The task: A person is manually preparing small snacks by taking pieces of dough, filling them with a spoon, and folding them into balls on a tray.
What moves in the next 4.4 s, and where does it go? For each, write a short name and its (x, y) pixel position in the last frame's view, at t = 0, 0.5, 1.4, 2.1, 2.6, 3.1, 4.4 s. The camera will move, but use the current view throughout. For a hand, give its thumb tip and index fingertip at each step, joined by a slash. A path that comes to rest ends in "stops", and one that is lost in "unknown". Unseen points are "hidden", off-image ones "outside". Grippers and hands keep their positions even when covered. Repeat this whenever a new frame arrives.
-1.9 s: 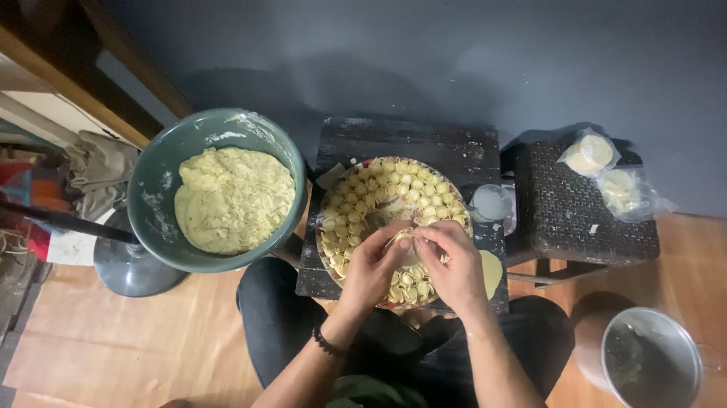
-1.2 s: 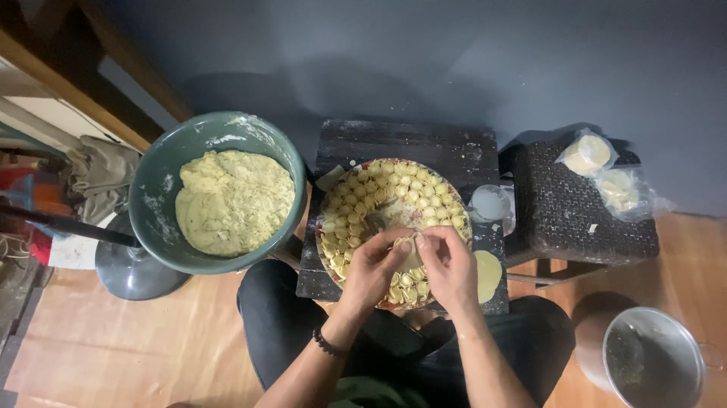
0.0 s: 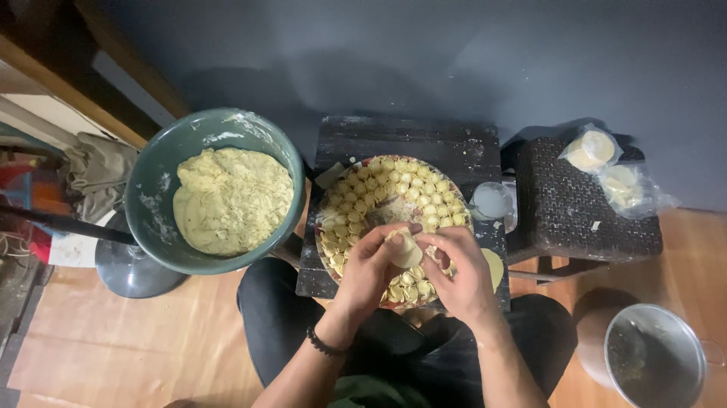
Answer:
folded yellow dumpling: (406, 249) (409, 248) (409, 245) (408, 236) (423, 258) (422, 259) (407, 266)
left hand: (397, 234)/(407, 227) (415, 253)/(419, 237) (412, 251)/(415, 236) (413, 236)/(415, 221) (414, 278)/(420, 240) (418, 276)/(422, 244) (443, 294)/(438, 267)
right hand: (423, 254)/(417, 235) (423, 256)/(421, 244) (419, 254)/(415, 240) (414, 249)/(419, 231) (434, 267)/(431, 248) (434, 265)/(439, 252) (428, 275)/(410, 245)

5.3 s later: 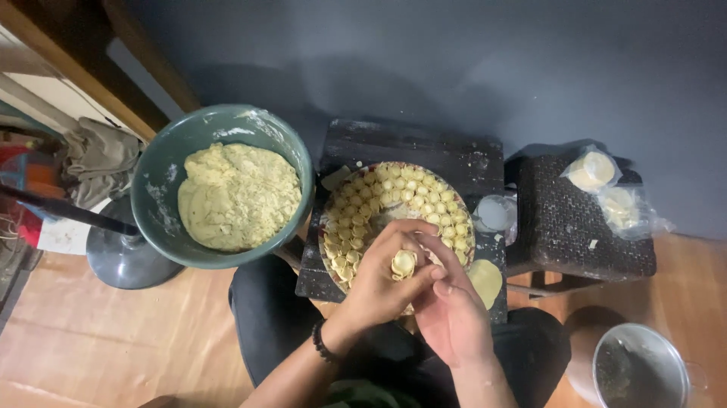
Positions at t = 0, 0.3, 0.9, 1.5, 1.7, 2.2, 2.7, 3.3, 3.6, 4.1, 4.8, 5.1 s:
folded yellow dumpling: (403, 263) (401, 267) (400, 252) (395, 244) (401, 253) (408, 260) (408, 262) (426, 272) (418, 256) (430, 280) (425, 245) (432, 249)
left hand: (440, 275)/(418, 269) (444, 285)/(422, 276) (436, 260)/(414, 260) (428, 250)/(415, 249) (434, 260)/(415, 259) (441, 272)/(423, 265) (441, 272)/(426, 264) (456, 294)/(450, 285) (447, 263)/(435, 259) (452, 291)/(444, 281) (426, 254)/(430, 239) (429, 259)/(431, 247)
right hand: (439, 287)/(419, 239) (451, 287)/(428, 235) (442, 270)/(426, 226) (444, 265)/(432, 228) (449, 259)/(436, 226) (457, 257)/(439, 227) (453, 261)/(434, 230) (472, 270)/(450, 230) (465, 274)/(449, 240) (465, 310)/(454, 279) (473, 318)/(466, 300) (460, 319)/(455, 303)

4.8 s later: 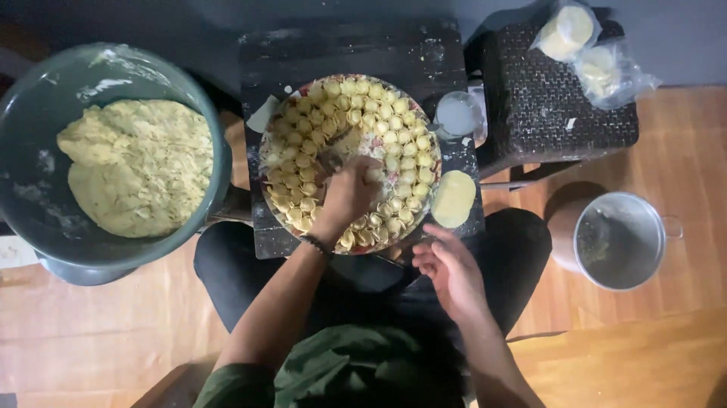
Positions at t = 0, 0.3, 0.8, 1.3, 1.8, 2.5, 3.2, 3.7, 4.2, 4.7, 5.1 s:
round dumpling wrapper: hidden hidden hidden hidden hidden hidden (449, 195) (457, 201) (505, 170) (479, 201) (472, 211)
round dumpling wrapper: hidden hidden hidden hidden hidden hidden hidden (457, 204) (508, 174) (487, 206) (482, 214)
left hand: (377, 184)/(379, 165) (384, 188)/(384, 174) (381, 175)/(382, 159) (274, 195)/(269, 171) (265, 208)/(256, 200) (274, 207)/(261, 209) (393, 237)/(390, 238) (440, 235)/(445, 229) (519, 204)/(504, 180) (466, 221)/(468, 211) (460, 225)/(462, 218)
right hand: (436, 245)/(428, 226) (424, 248)/(417, 231) (395, 248)/(391, 238) (397, 237)/(400, 237) (404, 226)/(403, 231) (450, 200)/(450, 183) (459, 181)/(458, 172) (477, 183)/(477, 190) (514, 196)/(520, 172) (507, 237)/(500, 212) (488, 221)/(492, 193)

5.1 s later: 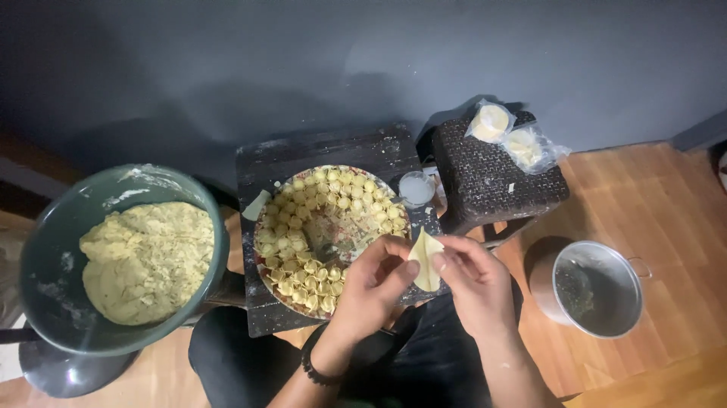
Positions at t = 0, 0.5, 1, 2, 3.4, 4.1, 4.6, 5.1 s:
round dumpling wrapper: (424, 260) (393, 250) (406, 261) (411, 273) (365, 260) (352, 260) stops
round dumpling wrapper: (431, 260) (446, 258) (412, 263) (416, 269) (442, 255) (414, 271) stops
metal spoon: (401, 199) (401, 199) (401, 199) (401, 199) (401, 199) (401, 199) (413, 200) (428, 201)
left hand: (413, 269)/(414, 263) (369, 239)/(371, 241) (383, 254)/(384, 247) (394, 276)/(393, 267) (360, 251)/(356, 240) (348, 250)/(354, 239) (361, 249)/(354, 243) (351, 247)/(353, 241)
right hand: (439, 266)/(438, 244) (460, 251)/(461, 244) (436, 269)/(435, 256) (428, 282)/(426, 281) (474, 241)/(467, 242) (433, 254)/(439, 233) (399, 202)/(399, 195) (440, 212)/(434, 203)

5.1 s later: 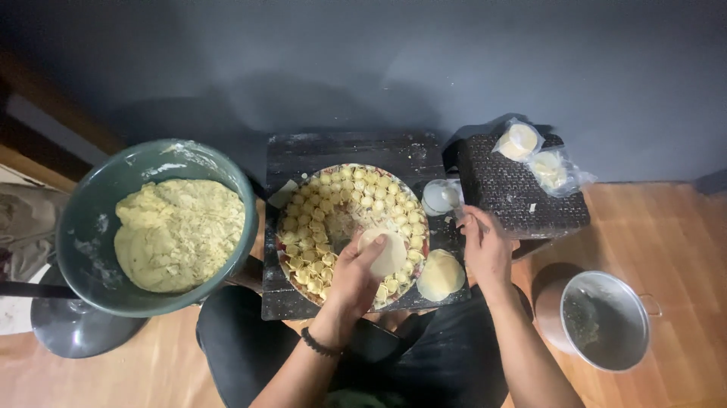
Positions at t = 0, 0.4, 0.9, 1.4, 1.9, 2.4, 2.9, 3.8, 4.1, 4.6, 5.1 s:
round dumpling wrapper: (382, 252) (383, 242) (370, 225) (376, 225) (368, 227) (378, 231) (380, 236) (375, 239) (358, 242) (206, 227) (134, 238)
metal spoon: (457, 207) (457, 223) (442, 235) (416, 224) (421, 242) (441, 224) (432, 224) (430, 241) (458, 202) (427, 208) (392, 214)
left hand: (380, 239)/(381, 234) (375, 225)/(381, 222) (349, 203)/(365, 206) (347, 211)/(375, 203) (340, 203)/(362, 207) (345, 210)/(372, 215) (354, 222)/(381, 228) (348, 212)/(373, 215) (332, 216)/(357, 218) (163, 220)/(188, 210) (88, 234)/(117, 217)
right hand: (469, 219)/(463, 210) (496, 229)/(480, 224) (480, 241)/(469, 237) (447, 231)/(437, 229) (448, 233)/(438, 244) (480, 237)/(455, 243) (466, 233)/(445, 234) (465, 240)/(453, 241) (475, 204)/(471, 204) (378, 201)/(385, 178) (224, 240)/(231, 224)

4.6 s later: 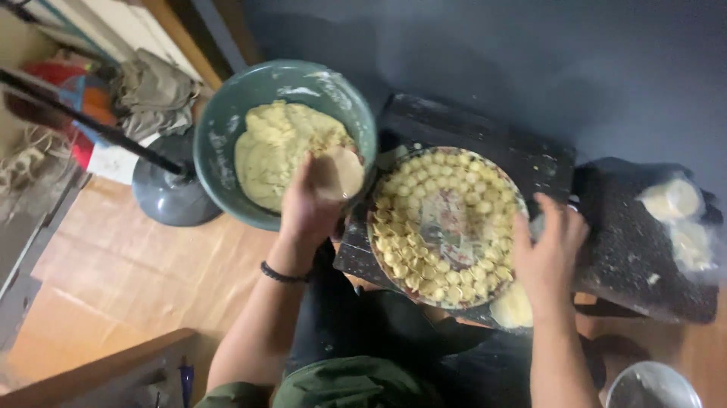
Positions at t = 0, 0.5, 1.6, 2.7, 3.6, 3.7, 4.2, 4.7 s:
round dumpling wrapper: (337, 173) (273, 158) (275, 153) (273, 153) (286, 173) (296, 175) (406, 231) (390, 242)
metal spoon: (571, 245) (532, 237) (532, 237) (532, 237) hidden hidden hidden hidden
small lump of yellow filling: hidden hidden hidden (329, 146) (440, 205) (462, 234) (517, 275) (509, 274)
left hand: (306, 152)/(327, 151) (241, 140)/(265, 133) (246, 136)/(268, 128) (242, 138)/(266, 127) (273, 149)/(284, 146) (287, 151)/(297, 146) (400, 212)/(417, 210) (385, 225)/(397, 222)
right hand: (514, 214)/(536, 195) (334, 187)/(343, 173) (317, 169)/(311, 152) (323, 146)/(324, 147) (446, 194)/(430, 233) (460, 218)/(452, 231) (524, 261)/(514, 264) (525, 257)/(507, 283)

